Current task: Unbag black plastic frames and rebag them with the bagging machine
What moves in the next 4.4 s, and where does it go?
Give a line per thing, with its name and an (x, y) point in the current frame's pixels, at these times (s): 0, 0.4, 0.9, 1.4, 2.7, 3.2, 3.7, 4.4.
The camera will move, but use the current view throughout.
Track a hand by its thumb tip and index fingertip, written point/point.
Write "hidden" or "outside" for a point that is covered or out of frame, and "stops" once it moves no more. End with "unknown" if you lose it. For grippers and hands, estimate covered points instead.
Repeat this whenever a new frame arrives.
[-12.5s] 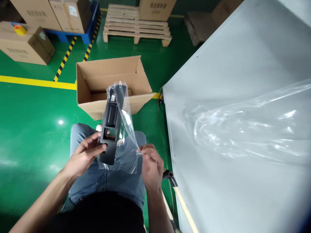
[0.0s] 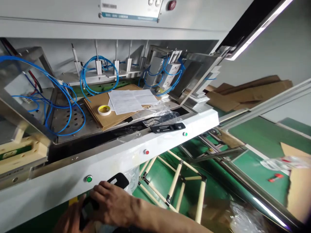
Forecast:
black plastic frame: (104, 194) (89, 169) (124, 154) (129, 148) (127, 148) stops
left hand: (90, 207)/(86, 193) (91, 180)/(79, 175) (117, 161)/(108, 152) (121, 155)/(116, 146) (110, 159)/(112, 159) (109, 155)/(109, 154) (107, 155)/(107, 152) (111, 156)/(118, 149)
right hand: (90, 213)/(87, 210) (130, 164)/(128, 157) (135, 161)/(129, 157) (134, 161)/(129, 157) (147, 150)/(141, 147) (148, 141)/(144, 137) (121, 156)/(118, 144) (120, 160)/(119, 142)

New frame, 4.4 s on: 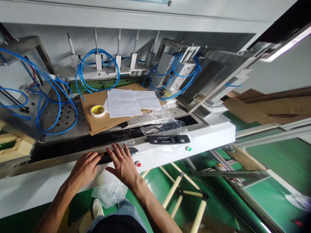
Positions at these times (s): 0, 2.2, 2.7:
black plastic frame: (113, 155) hidden outside
right hand: (105, 167)/(106, 148) outside/(122, 215) unknown

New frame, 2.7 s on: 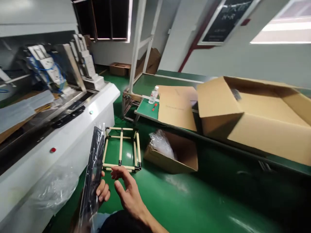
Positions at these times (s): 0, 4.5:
left hand: (93, 176)/(102, 177) (83, 183)/(83, 181)
right hand: (113, 182)/(110, 169) (73, 118)/(67, 115)

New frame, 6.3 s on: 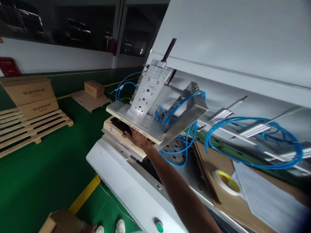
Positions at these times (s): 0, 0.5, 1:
right hand: (126, 132)/(128, 125) (125, 133)/(126, 129) (129, 146)/(135, 136)

